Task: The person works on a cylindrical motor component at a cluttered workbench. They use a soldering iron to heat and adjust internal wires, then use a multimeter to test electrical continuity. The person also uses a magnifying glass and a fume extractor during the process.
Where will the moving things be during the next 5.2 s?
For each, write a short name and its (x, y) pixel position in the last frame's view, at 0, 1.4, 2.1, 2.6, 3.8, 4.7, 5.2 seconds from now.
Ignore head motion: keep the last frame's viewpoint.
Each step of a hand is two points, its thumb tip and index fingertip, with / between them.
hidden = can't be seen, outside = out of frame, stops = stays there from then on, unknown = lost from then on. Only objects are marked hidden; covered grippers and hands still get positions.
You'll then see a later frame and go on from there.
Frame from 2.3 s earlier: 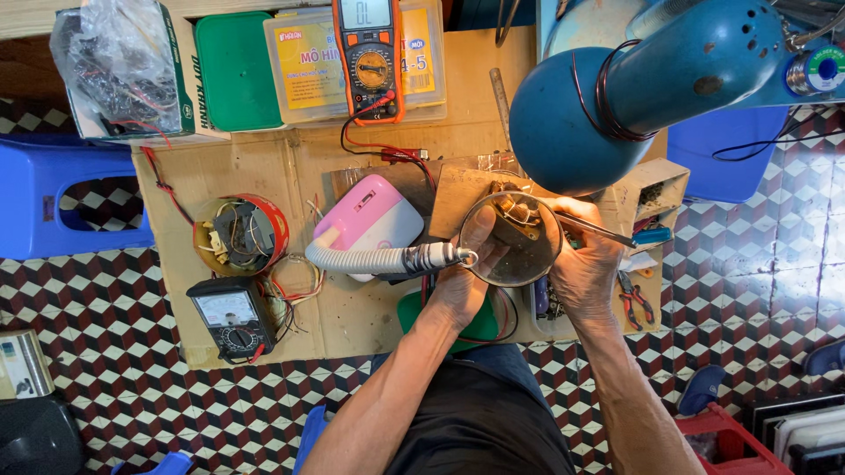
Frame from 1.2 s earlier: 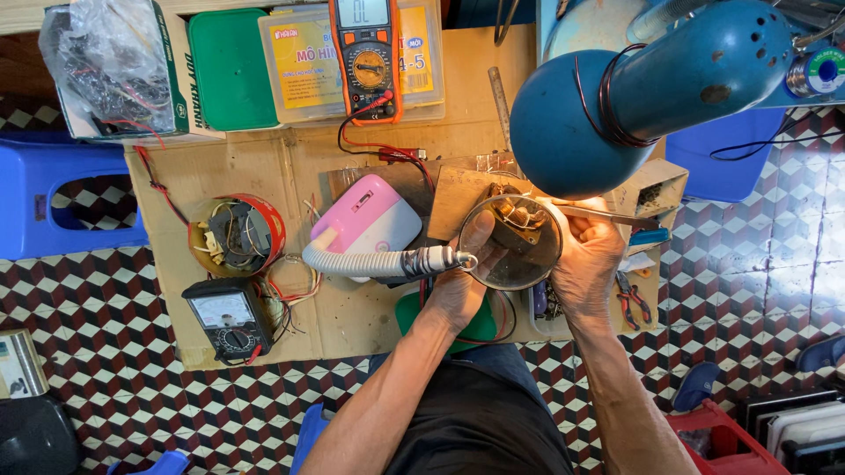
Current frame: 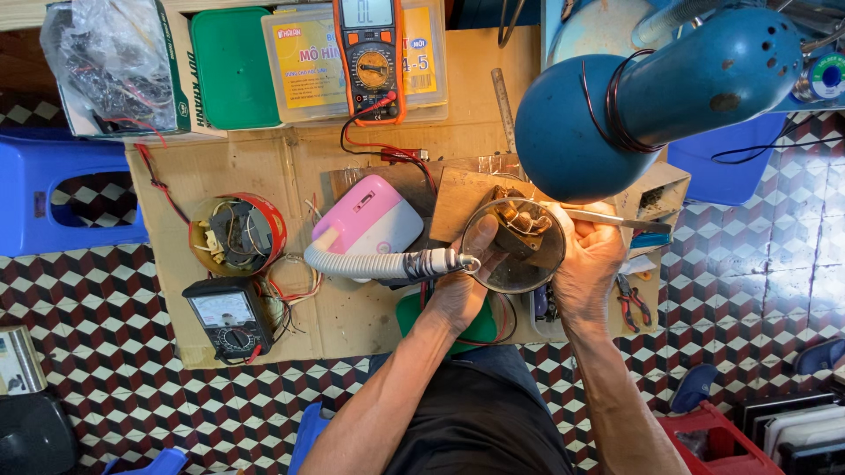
long metal tweezers: (610, 219) (614, 222) (595, 228) (594, 227) (596, 229) (601, 223) (603, 225)
right hand: (555, 209)/(559, 201) (558, 211)/(563, 206) (556, 223)/(551, 211) (550, 226)/(554, 210) (547, 227)/(551, 210) (557, 218)/(553, 206) (560, 217)/(559, 208)

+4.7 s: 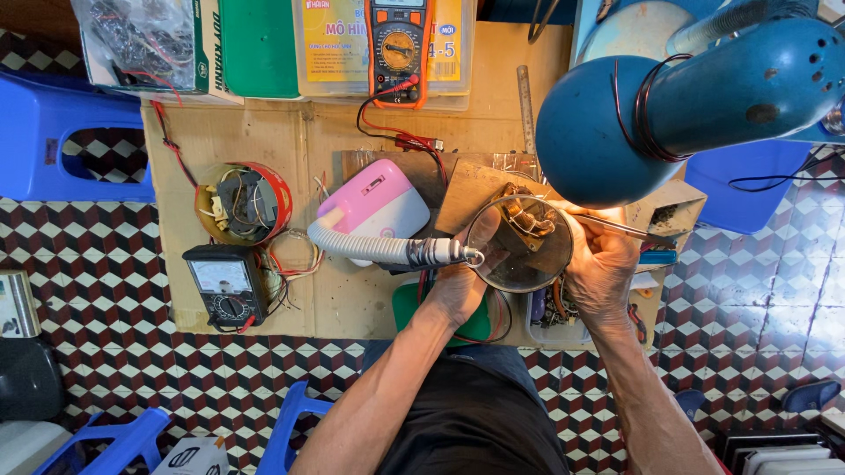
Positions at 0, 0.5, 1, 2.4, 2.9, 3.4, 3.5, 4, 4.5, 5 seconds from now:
motor stator with copper windings: (524, 222) (525, 222) (524, 221) (509, 210) (509, 202) (514, 200) (513, 199) (519, 210) (523, 209) (525, 214)
long metal tweezers: (611, 227) (613, 229) (620, 229) (654, 242) (664, 243) (676, 246) (677, 245) (622, 221) hidden hidden
left hand: (479, 231)/(497, 215) (483, 230)/(501, 215) (484, 230)/(499, 213) (461, 202)/(500, 201) (471, 193)/(505, 187) (475, 187)/(510, 176) (475, 186)/(508, 175) (476, 199)/(509, 194) (481, 228)/(486, 202) (484, 226)/(490, 207)
right hand: (566, 217)/(564, 205) (570, 217)/(570, 207) (568, 214)/(573, 204) (614, 230)/(622, 217) (625, 233)/(633, 221) (636, 234)/(642, 222) (645, 234)/(645, 224) (587, 227)/(582, 217) (562, 209)/(553, 200) (560, 207)/(550, 202)

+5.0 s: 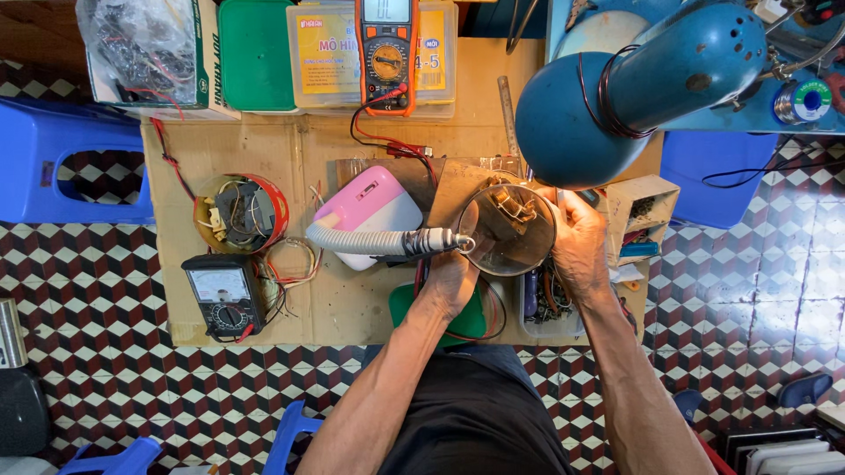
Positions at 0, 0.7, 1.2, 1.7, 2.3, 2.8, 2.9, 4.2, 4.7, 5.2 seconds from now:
long metal tweezers: hidden (543, 201) (552, 202) (559, 210) (584, 231) (604, 248) (606, 243) (614, 222) (606, 219) (597, 220)
left hand: (469, 223)/(475, 207) (474, 225)/(485, 215) (469, 232)/(481, 220) (468, 238)/(477, 226) (461, 231)/(468, 212) (447, 215)/(472, 206) (446, 211)/(475, 205) (454, 208)/(489, 202) stops
right hand: (538, 199)/(529, 197) (527, 200)/(526, 193) (533, 203)/(532, 199) (536, 204)/(537, 201) (564, 201)/(554, 208) (628, 225)/(604, 234) (624, 225)/(610, 229) (586, 209)/(604, 205) (564, 207)/(579, 205) (553, 208)/(568, 205)

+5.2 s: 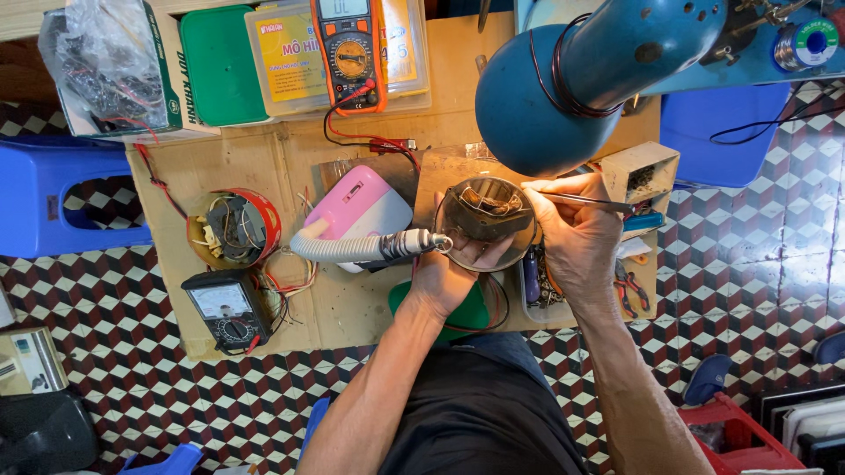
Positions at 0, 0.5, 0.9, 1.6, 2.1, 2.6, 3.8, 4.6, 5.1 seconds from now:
long metal tweezers: (581, 199) (576, 198) (576, 195) (587, 193) (588, 188) (588, 187) (591, 191) (537, 178) (508, 171)
left hand: (433, 201)/(476, 193) (434, 201)/(476, 192) (433, 200)/(474, 194) (433, 205)/(475, 196) (432, 202)/(481, 196) (433, 202)/(480, 199) (440, 214)/(472, 203) (445, 222)/(460, 198) (440, 215)/(476, 204)
right hand: (533, 191)/(549, 187) (532, 191)/(544, 185) (531, 189)/(546, 183) (535, 187)/(555, 181) (539, 184)/(557, 178) (543, 182)/(561, 177) (541, 187)/(559, 181) (528, 191)/(516, 192) (510, 195)/(505, 194)

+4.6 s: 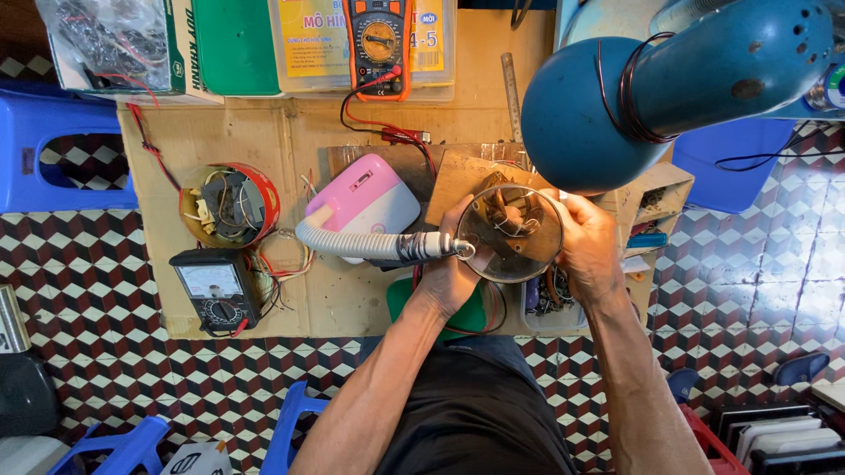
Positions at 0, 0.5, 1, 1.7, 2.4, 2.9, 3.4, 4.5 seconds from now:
long metal tweezers: (561, 188) (530, 176) (528, 168) (531, 166) (530, 170) (531, 172) stops
left hand: (460, 222)/(476, 198) (458, 215)/(495, 207) (462, 221)/(487, 203) (467, 250)/(491, 207) (477, 245)/(490, 208) (480, 241)/(492, 212) (475, 229)/(492, 205) (463, 238)/(486, 209)
right hand: (549, 199)/(534, 198) (530, 201)/(523, 199) (532, 191)/(534, 191) (530, 191)/(536, 184) (528, 194)/(529, 185) (528, 194)/(528, 193) (529, 193)/(528, 191) (522, 198)/(530, 203)

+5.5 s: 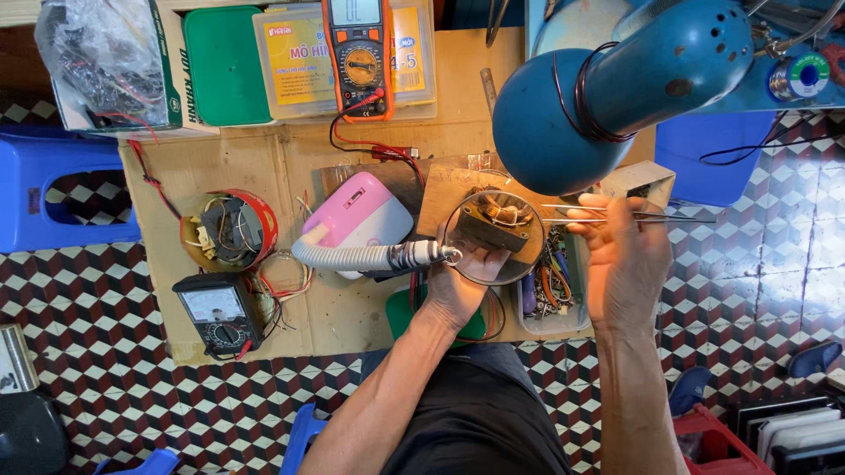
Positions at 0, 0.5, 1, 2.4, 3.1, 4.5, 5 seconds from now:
motor stator with copper windings: (495, 222) (495, 221) (498, 220) (497, 220) (493, 220) (478, 220) (479, 227)
long metal tweezers: (623, 215) (611, 208) (571, 214) (574, 226) (562, 231) hidden hidden
left hand: (449, 223)/(478, 207) (444, 229)/(478, 206) (442, 224)/(478, 205) (453, 244)/(473, 204) (440, 226)/(476, 205) (443, 209)/(471, 193) (443, 214)/(472, 196)
right hand: (625, 206)/(621, 203) (575, 204)/(593, 195) (542, 209)/(552, 201) (533, 214)/(542, 202) (521, 218)/(536, 205) (543, 272)/(545, 270) (544, 247)/(550, 251)

